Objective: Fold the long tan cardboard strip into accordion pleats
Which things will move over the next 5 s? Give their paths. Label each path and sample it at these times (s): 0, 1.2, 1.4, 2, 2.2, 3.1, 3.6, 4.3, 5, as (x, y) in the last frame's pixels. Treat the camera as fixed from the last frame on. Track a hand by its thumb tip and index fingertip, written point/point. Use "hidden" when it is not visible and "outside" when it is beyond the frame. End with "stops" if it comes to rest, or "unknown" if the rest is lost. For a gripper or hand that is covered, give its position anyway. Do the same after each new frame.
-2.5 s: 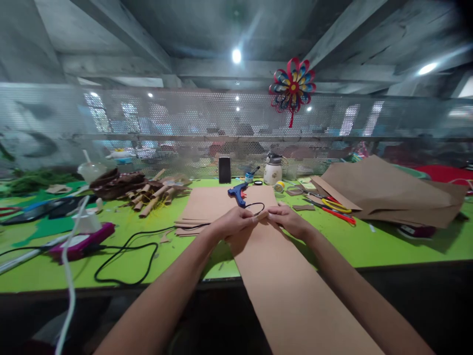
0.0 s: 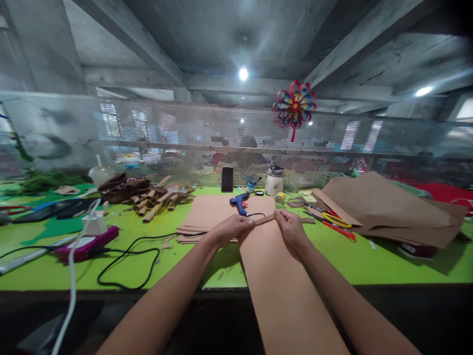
long tan cardboard strip: (282, 286) (263, 292) (262, 290) (270, 290) (271, 290) (267, 285) (265, 286) (256, 291) (258, 292)
left hand: (260, 223)/(255, 233) (256, 230)/(254, 236) (257, 224)/(253, 234) (257, 226)/(248, 237) (257, 224)/(250, 236) (259, 223)/(254, 233) (258, 226)/(250, 236) (260, 230)/(254, 238) (257, 236)/(254, 242)
right hand: (275, 211)/(275, 221) (265, 228)/(261, 232) (266, 225)/(262, 232) (266, 226)/(263, 232) (268, 225)/(265, 231) (270, 222)/(266, 228) (268, 224)/(266, 232) (264, 231)/(260, 235) (260, 239)/(264, 247)

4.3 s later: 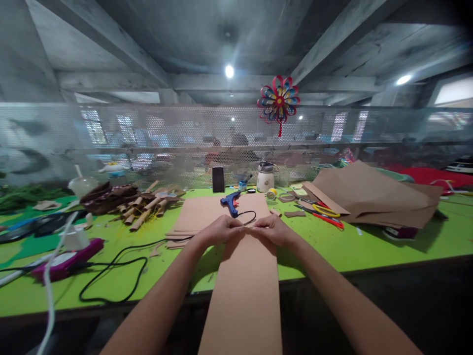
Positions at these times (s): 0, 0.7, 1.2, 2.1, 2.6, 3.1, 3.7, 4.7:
long tan cardboard strip: (246, 291) (249, 291) (250, 291) (242, 299) (242, 298) (229, 303) (220, 301) (245, 293)
left hand: (248, 229)/(244, 237) (246, 236)/(244, 241) (245, 233)/(242, 241) (243, 226)/(236, 235) (239, 223)/(233, 231) (240, 225)/(231, 231) (234, 223)/(226, 229) (245, 227)/(244, 235)
right hand: (252, 230)/(250, 234) (249, 238)/(253, 245) (250, 234)/(256, 242) (251, 232)/(252, 237) (252, 230)/(254, 236) (252, 232)/(252, 236) (252, 234)/(252, 238) (254, 222)/(251, 219)

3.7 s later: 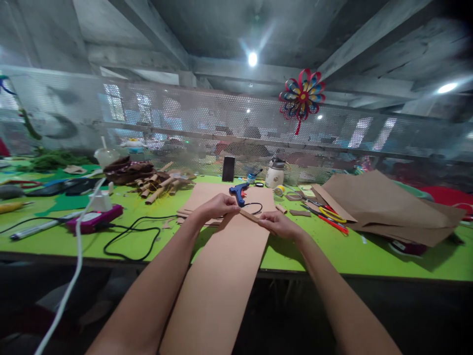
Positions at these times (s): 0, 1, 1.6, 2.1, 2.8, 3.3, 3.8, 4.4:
long tan cardboard strip: (222, 276) (244, 274) (251, 271) (248, 263) (251, 272) (254, 275) (250, 275) (248, 279)
left hand: (242, 210)/(234, 214) (251, 215)/(249, 224) (256, 213)/(254, 222) (259, 217)/(260, 217) (259, 223)/(254, 223) (260, 222)/(262, 217) (259, 224)/(258, 219) (257, 223)/(255, 220)
right hand: (258, 223)/(256, 227) (261, 212)/(258, 210) (259, 217)/(259, 199) (260, 214)/(258, 201) (261, 216)/(260, 201) (262, 218)/(259, 201) (266, 207)/(259, 208) (262, 220)/(258, 206)

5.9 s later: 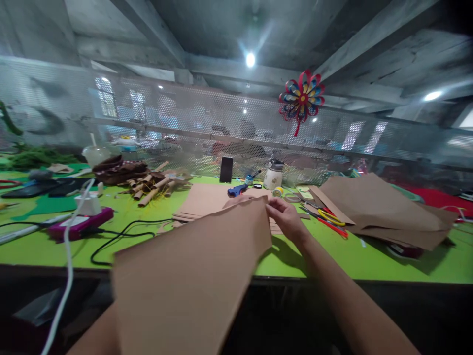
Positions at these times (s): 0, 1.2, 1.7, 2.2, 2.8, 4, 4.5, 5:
long tan cardboard strip: (191, 271) (250, 303) (251, 299) (254, 303) (253, 304) (253, 306) stops
left hand: (248, 195)/(253, 198) (245, 229)/(243, 233) (243, 232)/(245, 231) (244, 232)/(246, 235) (247, 233)/(248, 235) (250, 234)/(249, 238) stops
right hand: (267, 207)/(265, 205) (263, 234)/(260, 235) (260, 235)/(260, 236) (261, 236)/(260, 236) (257, 234)/(252, 236) (262, 236)/(261, 238) (268, 238)/(267, 239) (264, 237)/(263, 238)

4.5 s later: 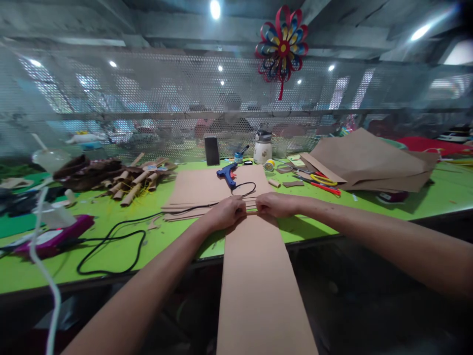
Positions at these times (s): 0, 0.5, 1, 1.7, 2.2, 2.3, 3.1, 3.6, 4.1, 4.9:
long tan cardboard strip: (259, 276) (259, 277) (262, 278) (268, 288) (268, 288) (269, 289) (267, 288) (268, 290) (266, 287) (266, 281)
left hand: (244, 213)/(244, 217) (245, 213)/(247, 216) (243, 212)/(246, 217) (244, 213)/(248, 216) (245, 213)/(247, 217) (244, 213)/(247, 217) (238, 213)/(238, 218) (237, 214)/(236, 219) (234, 217)/(237, 221) (234, 218)/(234, 223)
right hand: (264, 213)/(263, 214) (260, 212)/(259, 214) (270, 214)/(269, 215) (270, 214)/(270, 215) (259, 215)/(261, 215) (262, 216)/(264, 214) (260, 214)/(263, 214) (249, 216)/(250, 216) (265, 214)/(267, 214) (266, 219)/(266, 218)

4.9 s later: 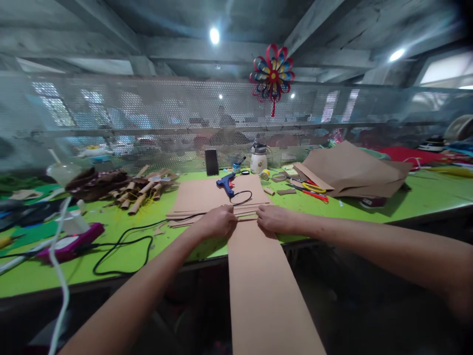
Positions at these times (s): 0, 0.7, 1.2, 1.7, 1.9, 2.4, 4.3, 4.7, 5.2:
long tan cardboard strip: (262, 280) (263, 258) (262, 257) (259, 253) (265, 251) (276, 259) (224, 258) (258, 273) (256, 282)
left hand: (233, 223)/(233, 228) (240, 221)/(237, 224) (249, 217)/(246, 219) (246, 217)/(239, 220) (246, 218)/(239, 221) (243, 220)/(239, 222) (232, 197)/(235, 197) (246, 217)/(244, 218) (243, 221)/(245, 221)
right hand: (262, 224)/(262, 223) (263, 226)/(263, 226) (252, 217)/(257, 222) (248, 215)/(256, 220) (251, 212)/(255, 216) (261, 204)/(265, 208) (253, 201)/(255, 203) (245, 217)/(249, 218) (250, 220)/(250, 222)

